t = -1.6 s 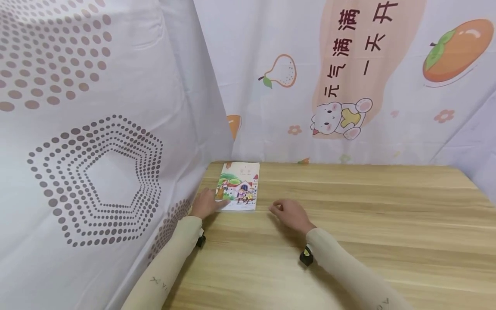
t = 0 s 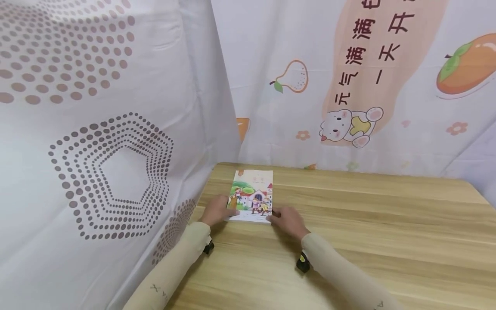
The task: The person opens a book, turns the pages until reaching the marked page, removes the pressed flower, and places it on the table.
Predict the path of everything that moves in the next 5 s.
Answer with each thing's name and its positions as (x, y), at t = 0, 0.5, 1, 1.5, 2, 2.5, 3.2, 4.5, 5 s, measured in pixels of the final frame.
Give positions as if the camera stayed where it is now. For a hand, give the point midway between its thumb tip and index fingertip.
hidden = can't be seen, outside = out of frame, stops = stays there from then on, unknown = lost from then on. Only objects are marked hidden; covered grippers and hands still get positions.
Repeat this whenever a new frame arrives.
illustrated paperback book: (251, 195) (265, 205) (281, 213) (283, 215) (284, 215) (284, 215) (284, 214) (266, 214) (265, 214)
left hand: (233, 214) (247, 222) (261, 232) (263, 235) (271, 230) (280, 242) (278, 239) (256, 232) (260, 233)
right hand: (266, 215) (284, 227) (302, 236) (307, 235) (306, 245) (307, 240) (307, 236) (305, 245) (303, 243)

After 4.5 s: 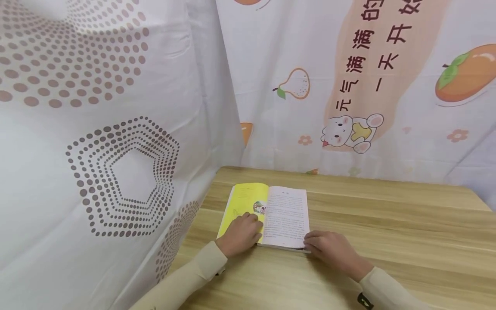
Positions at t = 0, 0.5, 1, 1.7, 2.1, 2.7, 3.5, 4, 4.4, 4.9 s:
left hand: (258, 234) (262, 235) (274, 240) (265, 217) (260, 217) (263, 234) (271, 241) (268, 238) (260, 228) (261, 232)
right hand: (306, 248) (304, 246) (304, 243) (306, 237) (304, 248) (307, 248) (305, 244) (307, 232) (306, 238) (308, 250)

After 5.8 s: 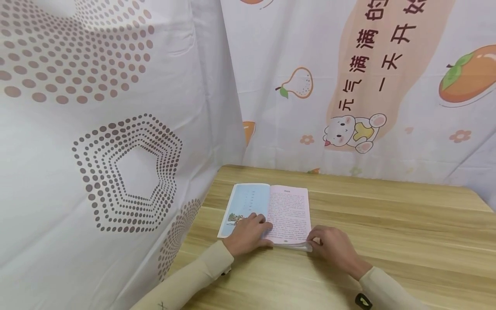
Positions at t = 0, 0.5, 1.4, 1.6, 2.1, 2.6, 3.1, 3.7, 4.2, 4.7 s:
left hand: (271, 240) (272, 241) (268, 218) (268, 224) (263, 234) (269, 240) (273, 242) (266, 239) (262, 232) (261, 234)
right hand: (309, 246) (307, 237) (308, 244) (307, 249) (309, 248) (308, 243) (307, 242) (311, 230) (308, 244) (309, 248)

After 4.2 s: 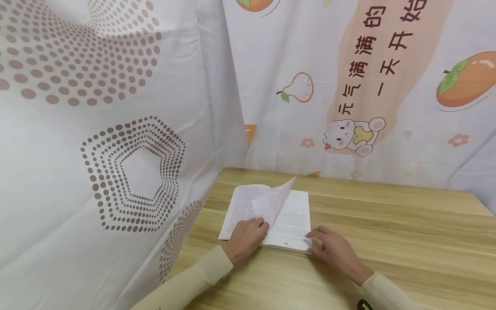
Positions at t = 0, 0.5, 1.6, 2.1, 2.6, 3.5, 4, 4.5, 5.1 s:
left hand: (262, 233) (261, 236) (270, 243) (268, 238) (265, 232) (270, 245) (271, 246) (268, 243) (263, 233)
right hand: (308, 246) (309, 250) (308, 243) (311, 233) (307, 247) (306, 248) (305, 246) (309, 232) (307, 246)

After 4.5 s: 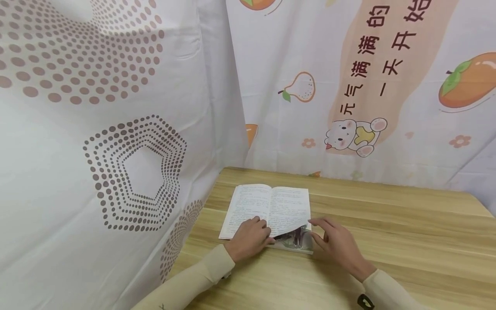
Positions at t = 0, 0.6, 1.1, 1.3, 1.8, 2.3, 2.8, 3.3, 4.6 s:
left hand: (269, 242) (264, 232) (267, 236) (270, 240) (275, 243) (271, 242) (265, 235) (264, 233) (271, 245)
right hand: (311, 232) (308, 245) (310, 249) (309, 247) (309, 246) (309, 236) (308, 244) (310, 252) (308, 246)

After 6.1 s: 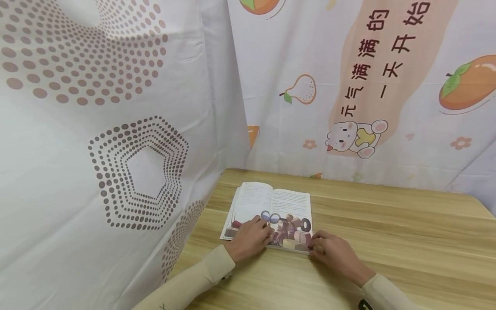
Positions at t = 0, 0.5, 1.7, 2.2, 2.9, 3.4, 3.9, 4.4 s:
left hand: (269, 238) (270, 248) (272, 242) (266, 230) (270, 243) stops
right hand: (310, 253) (310, 248) (310, 238) (310, 246) (311, 254) (309, 248) (310, 248) (312, 240)

